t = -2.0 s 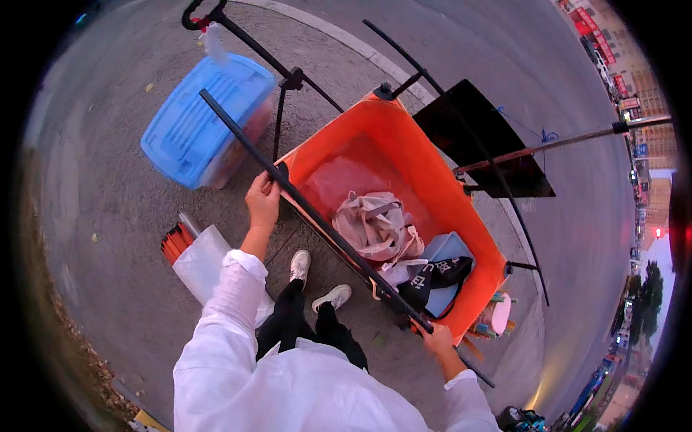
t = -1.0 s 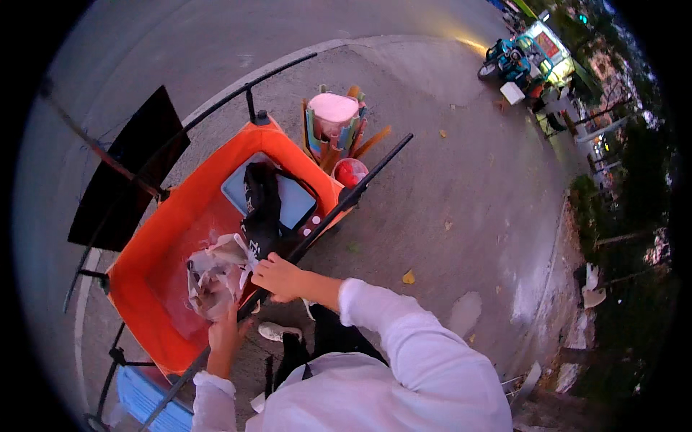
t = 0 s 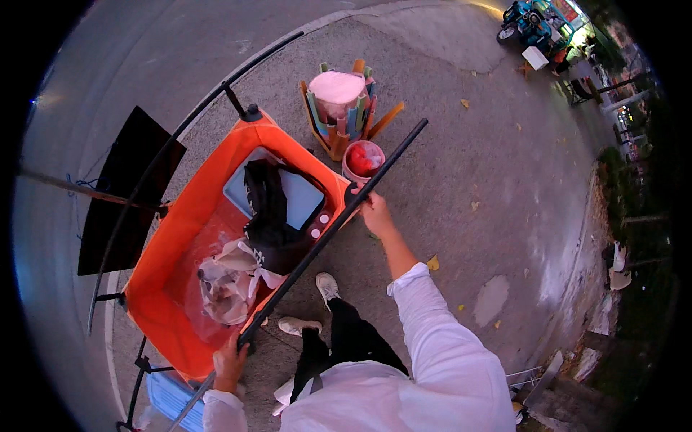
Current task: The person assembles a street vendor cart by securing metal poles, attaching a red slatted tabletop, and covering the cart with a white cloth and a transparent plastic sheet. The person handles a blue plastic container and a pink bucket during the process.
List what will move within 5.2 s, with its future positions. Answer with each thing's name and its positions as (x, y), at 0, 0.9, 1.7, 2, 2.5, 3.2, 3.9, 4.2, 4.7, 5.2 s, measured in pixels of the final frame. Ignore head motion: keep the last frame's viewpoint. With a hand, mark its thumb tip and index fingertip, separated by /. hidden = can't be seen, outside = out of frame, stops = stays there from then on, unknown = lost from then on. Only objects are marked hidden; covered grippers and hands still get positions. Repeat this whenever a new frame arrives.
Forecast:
black metal support pole: (299, 268) (301, 263) (235, 318) (232, 324) (235, 327) (248, 329) (244, 338) (236, 327) stops
left hand: (246, 346)/(237, 334) (250, 345)/(240, 336) (229, 347)/(218, 342) (210, 379)/(202, 376) (214, 378)/(204, 374) (209, 388)/(204, 385) (206, 387)/(194, 385) (294, 397)/(298, 398) outside (343, 425)/(344, 423)
right hand: (360, 200)/(356, 186) (371, 168)/(363, 178) (308, 258)/(305, 248) (308, 256)/(307, 245) (314, 251)/(314, 242) (317, 256)/(312, 245) (314, 266)/(304, 252) (284, 424)/(273, 422) outside outside

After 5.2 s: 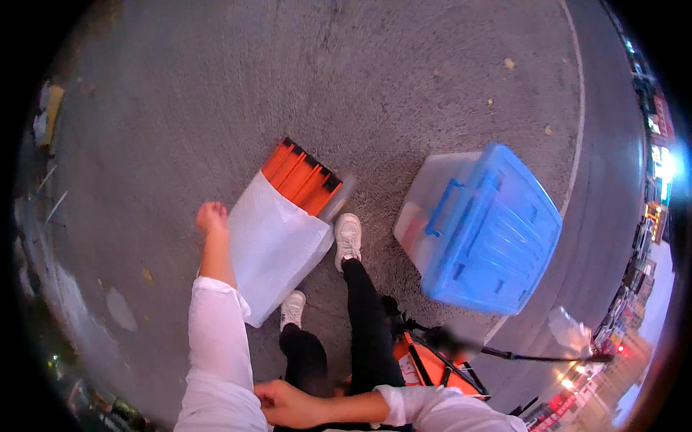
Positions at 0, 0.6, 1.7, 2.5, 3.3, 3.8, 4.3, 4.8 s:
red slatted roll-up tabletop: (301, 178) (297, 182) (351, 144) (445, 101) outside outside outside outside
left hand: (208, 203)/(207, 202) (288, 186)/(270, 161) (323, 118)/(311, 125) (419, 54)/(405, 63) outside outside outside outside
right hand: (252, 415)/(248, 414) (314, 188)/(320, 173) (387, 141)/(368, 141) (495, 105)/(477, 91) outside outside outside outside

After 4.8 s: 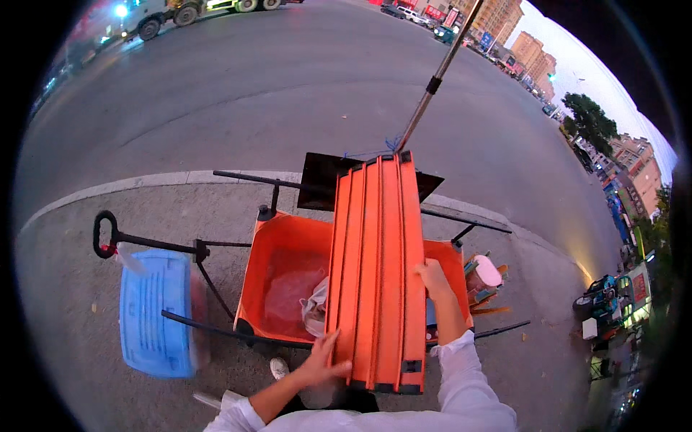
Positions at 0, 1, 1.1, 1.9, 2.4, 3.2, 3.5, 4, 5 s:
red slatted roll-up tabletop: (376, 270) (310, 272) (307, 271) (289, 269) (299, 271) (356, 275) (360, 281) (405, 278) (431, 277)
left hand: (346, 367)/(334, 328) (225, 324)/(218, 325) (222, 324)/(217, 326) (171, 318)/(170, 325) (229, 333)/(217, 315) (337, 361)/(323, 322) (361, 355)/(346, 326) (423, 358)/(411, 327) (461, 340)/(459, 317)
right hand: (406, 263)/(401, 265) (361, 291)/(391, 263) (359, 290)/(390, 263) (411, 288)/(410, 277) (357, 302)/(381, 277) (456, 295)/(453, 287) (431, 294)/(444, 277) (489, 286)/(488, 270) (463, 284)/(460, 285)

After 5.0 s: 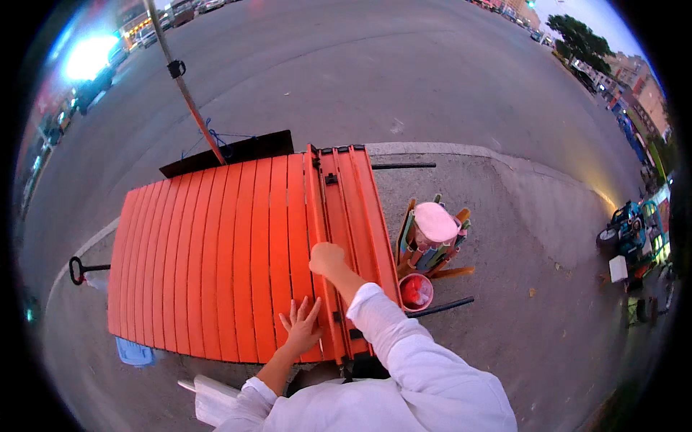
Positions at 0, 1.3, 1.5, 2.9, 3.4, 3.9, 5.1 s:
red slatted roll-up tabletop: (254, 257) (336, 240) (335, 239) (284, 262) (276, 274) (234, 283) (177, 270)
left hand: (326, 333)/(318, 302) (329, 350)/(320, 357) (340, 347)/(323, 352) (338, 349)/(329, 351) (305, 345)/(301, 350) (207, 337)/(209, 342) (180, 350)/(182, 356)
right hand: (319, 258)/(322, 259) (416, 168)/(411, 172) (417, 164)/(422, 167) (424, 164)/(422, 168) (435, 311)/(434, 292) (367, 299)/(379, 278) (178, 178)/(188, 171)

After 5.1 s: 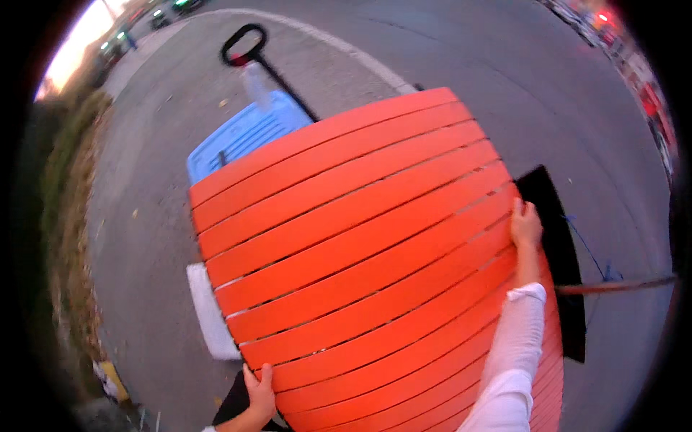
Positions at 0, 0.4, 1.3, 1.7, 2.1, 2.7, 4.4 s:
red slatted roll-up tabletop: (384, 292) (375, 281) (394, 313) (444, 282) (451, 326) stops
left hand: (265, 366)/(256, 356) (236, 315)/(235, 304) (207, 238)/(202, 234) (212, 241)/(220, 237) (226, 388)/(228, 390) (234, 356)/(235, 363) (277, 359)/(279, 352)
right hand: (515, 198)/(523, 202) (509, 182)/(520, 183) (472, 107)/(483, 115) (411, 117)/(425, 104) (177, 327)/(177, 317) (352, 348)/(362, 349) (355, 359)/(363, 357)

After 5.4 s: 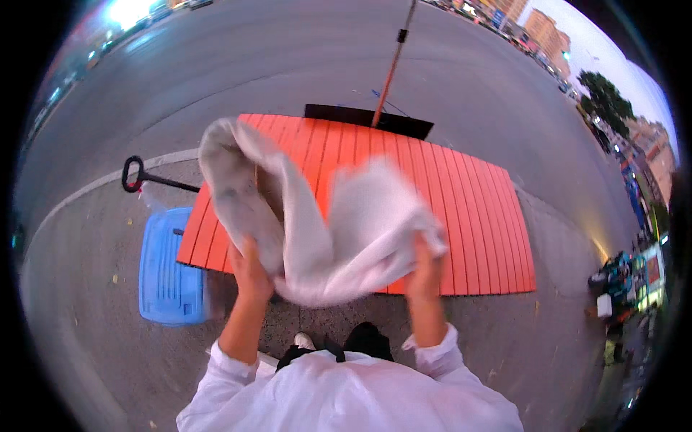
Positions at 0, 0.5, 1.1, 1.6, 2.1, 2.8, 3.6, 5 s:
white cloth: (319, 232) (368, 212) (355, 178) (353, 226) (394, 200) (403, 202) (425, 220) (465, 216)
left hand: (254, 238)/(254, 219) (350, 233)/(347, 209) (271, 215)/(274, 209) (369, 234)/(357, 231) (319, 219)/(323, 217) (295, 219)/(301, 225) (399, 247)/(385, 233) (463, 211)/(467, 205)
right hand: (413, 238)/(409, 227) (411, 248)/(423, 229) (481, 216)/(480, 206) (420, 237)/(422, 218) (451, 186)/(449, 183) (495, 161)/(489, 165) (495, 207)/(489, 204) (577, 242)/(569, 257)

